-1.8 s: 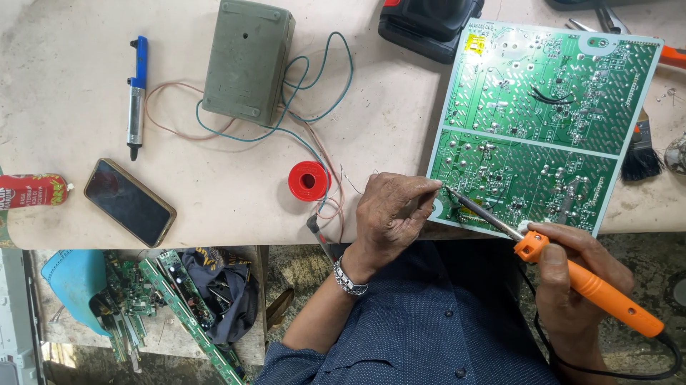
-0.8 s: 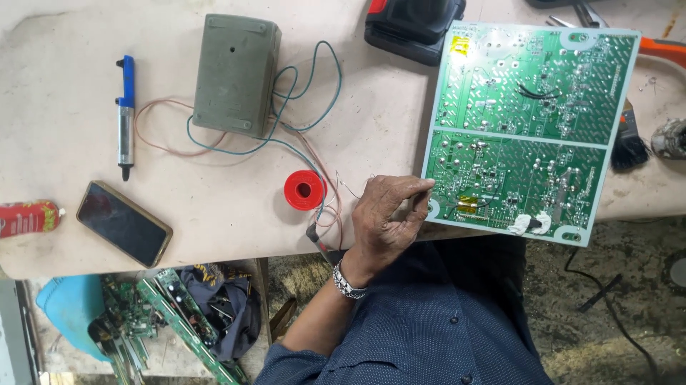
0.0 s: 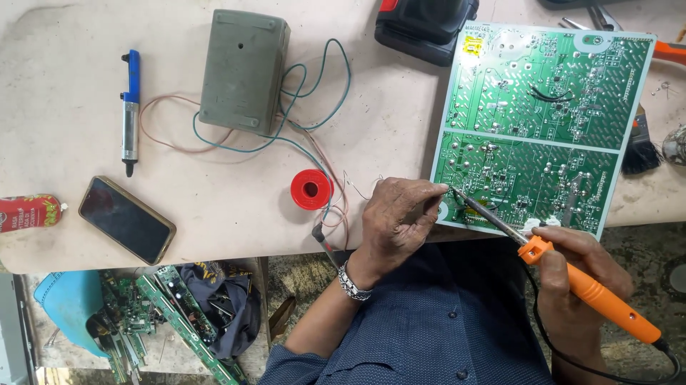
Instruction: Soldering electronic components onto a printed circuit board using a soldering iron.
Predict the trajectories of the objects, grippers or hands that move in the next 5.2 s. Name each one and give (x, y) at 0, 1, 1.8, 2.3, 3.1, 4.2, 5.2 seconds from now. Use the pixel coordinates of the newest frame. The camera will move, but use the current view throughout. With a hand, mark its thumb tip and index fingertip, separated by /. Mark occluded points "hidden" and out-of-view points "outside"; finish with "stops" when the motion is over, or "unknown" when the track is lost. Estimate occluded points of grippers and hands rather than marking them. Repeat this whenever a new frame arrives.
orange soldering iron: (568, 275) (682, 306) (571, 270) (574, 273) (565, 267) (568, 272) (564, 279)
right hand: (552, 249)/(542, 233) (656, 357)/(659, 304) (563, 245)/(542, 230) (568, 248)/(546, 234) (556, 242)/(539, 225) (558, 245)/(542, 229) (550, 249)/(541, 235)

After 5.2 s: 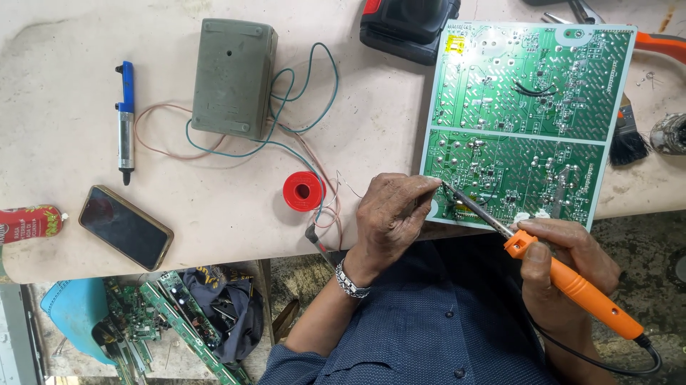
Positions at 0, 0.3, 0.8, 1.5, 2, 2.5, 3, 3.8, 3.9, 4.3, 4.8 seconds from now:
orange soldering iron: (553, 271) (552, 271) (560, 269) (524, 283) (522, 284) (526, 284) (551, 280) (533, 273) stops
left hand: (431, 194)/(434, 183) (424, 187)/(426, 177) (423, 187)/(425, 177) (434, 192)/(435, 180) (427, 188)/(427, 177) (423, 187)/(426, 178) (422, 184)/(422, 174) (433, 185)/(432, 173) (434, 184)/(433, 172) (418, 178)/(419, 165) (416, 179)/(410, 166)
right hand: (538, 241)/(529, 228) (539, 241)/(529, 228) (547, 242)/(538, 226) (512, 259)/(515, 241) (511, 259)/(516, 244) (515, 257)/(517, 243) (535, 258)/(534, 235) (520, 248)/(521, 228) stops

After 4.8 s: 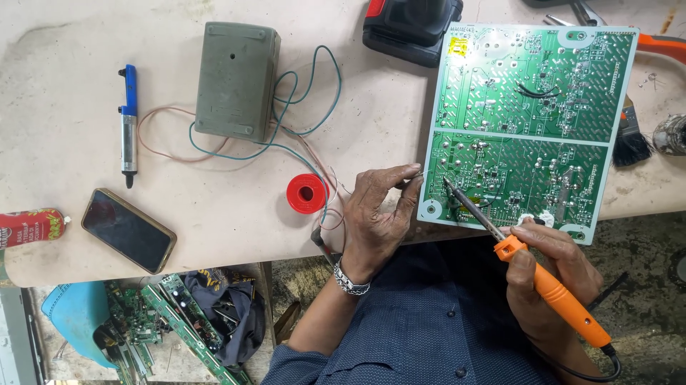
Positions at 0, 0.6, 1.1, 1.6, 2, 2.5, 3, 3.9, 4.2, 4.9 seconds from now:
orange soldering iron: (535, 275) (550, 276) (551, 271) (541, 270) (537, 272) (537, 273) (555, 272) (566, 273) (550, 268) (550, 268)
left hand: (419, 181)/(413, 168) (417, 183)/(414, 169) (437, 183)/(435, 170) (438, 183)/(435, 170) (438, 182)/(437, 169) (439, 182)/(440, 167) (427, 185)/(425, 171) (433, 185)/(435, 170) (431, 184)/(433, 171) (438, 183)/(443, 169)
right hand: (522, 250)/(523, 231) (535, 257)/(533, 234) (540, 248)/(536, 229) (529, 247)/(528, 227) (525, 250)/(526, 228) (525, 249)/(527, 228) (545, 248)/(541, 229) (556, 248)/(548, 228) (539, 244)/(534, 225) (540, 243)/(536, 225)

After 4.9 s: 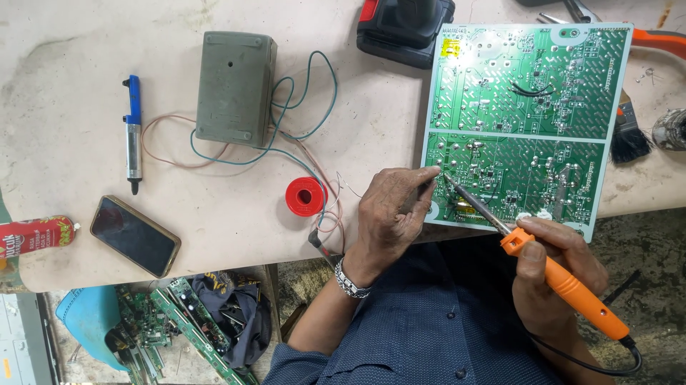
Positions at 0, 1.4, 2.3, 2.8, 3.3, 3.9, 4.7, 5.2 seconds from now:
orange soldering iron: (546, 267) (540, 267) (547, 266) (659, 302) outside (583, 232) (635, 244) (623, 255)
thin solder wire: (355, 192) (353, 196) (356, 193) (342, 196) (343, 202) (358, 207) (351, 210) (334, 185)
left hand: (432, 184)/(436, 170) (431, 186)/(431, 173) (436, 184)/(439, 166) (427, 184)/(426, 170) (423, 191)/(429, 174) (433, 194)/(436, 182) (430, 195)/(431, 186) (423, 192)/(430, 173)
right hand: (535, 242)/(531, 224) (529, 241)/(525, 224) (535, 241)/(530, 222) (658, 279)/(634, 264) (672, 280)/(661, 242) (559, 205)/(546, 194) (618, 222)/(599, 202) (604, 228)/(598, 209)

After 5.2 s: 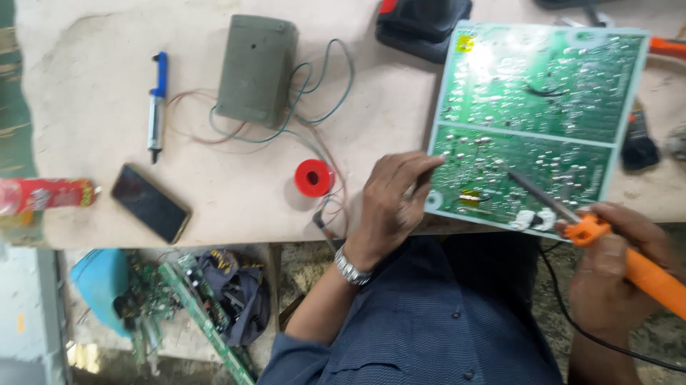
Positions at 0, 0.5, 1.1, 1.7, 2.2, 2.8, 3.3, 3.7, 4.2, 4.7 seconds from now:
orange soldering iron: (624, 260) (507, 279) (348, 305) outside (606, 266) (589, 256) (588, 256) (585, 256) (610, 280) (629, 258)
green printed circuit board: (532, 129) (532, 129) (532, 129) (532, 129) (532, 129) (532, 129) (532, 129) (532, 129) (532, 129) (546, 129)
thin solder wire: (346, 164) (337, 149) hidden hidden (360, 185) (367, 183) (365, 183) (365, 183) (359, 180) (380, 180)
left hand: (431, 178)/(439, 157) (406, 111)/(435, 92) (428, 130)/(437, 115) (431, 188)/(440, 173) (429, 190)/(447, 176) (436, 188)/(452, 174) (432, 188)/(446, 176) (433, 189)/(446, 176) (426, 180)/(430, 167) (453, 199)/(458, 187)
right hand: (608, 231)/(604, 212) (547, 274)/(540, 238) (345, 324)/(333, 319) outside/(647, 266) (575, 245)/(599, 212) (568, 228)/(562, 213) (568, 228)/(559, 215) (563, 229)/(555, 216) (609, 264)/(606, 233) (625, 234)/(622, 216)

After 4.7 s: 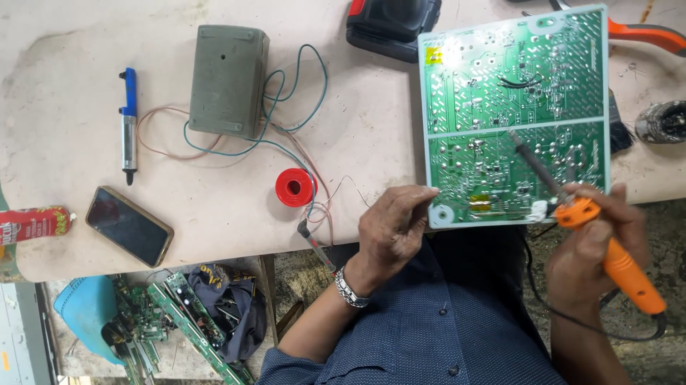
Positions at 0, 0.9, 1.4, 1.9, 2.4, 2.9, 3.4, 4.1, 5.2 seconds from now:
orange soldering iron: (600, 242) (554, 302) (547, 301) (545, 299) (544, 299) (543, 301) (637, 288) (547, 308) (539, 312)
thin solder wire: (357, 189) (366, 178) (364, 178) (365, 177) (366, 177) (362, 173) (344, 173) (369, 184) (372, 184)
left hand: (430, 201)/(432, 190) (444, 200)/(457, 188) (441, 200)/(455, 190) (443, 198)/(457, 189) (445, 198)/(458, 189) (435, 188)/(448, 176) (443, 136)/(454, 119) (454, 203)/(465, 188) (459, 202)/(471, 189)
right hand: (595, 219)/(590, 203) (550, 274)/(546, 256) (543, 276)/(541, 257) (540, 274)/(538, 256) (538, 276)/(539, 258) (536, 280)/(537, 261) (646, 266)/(630, 241) (544, 283)/(543, 265) (533, 286)/(539, 269)

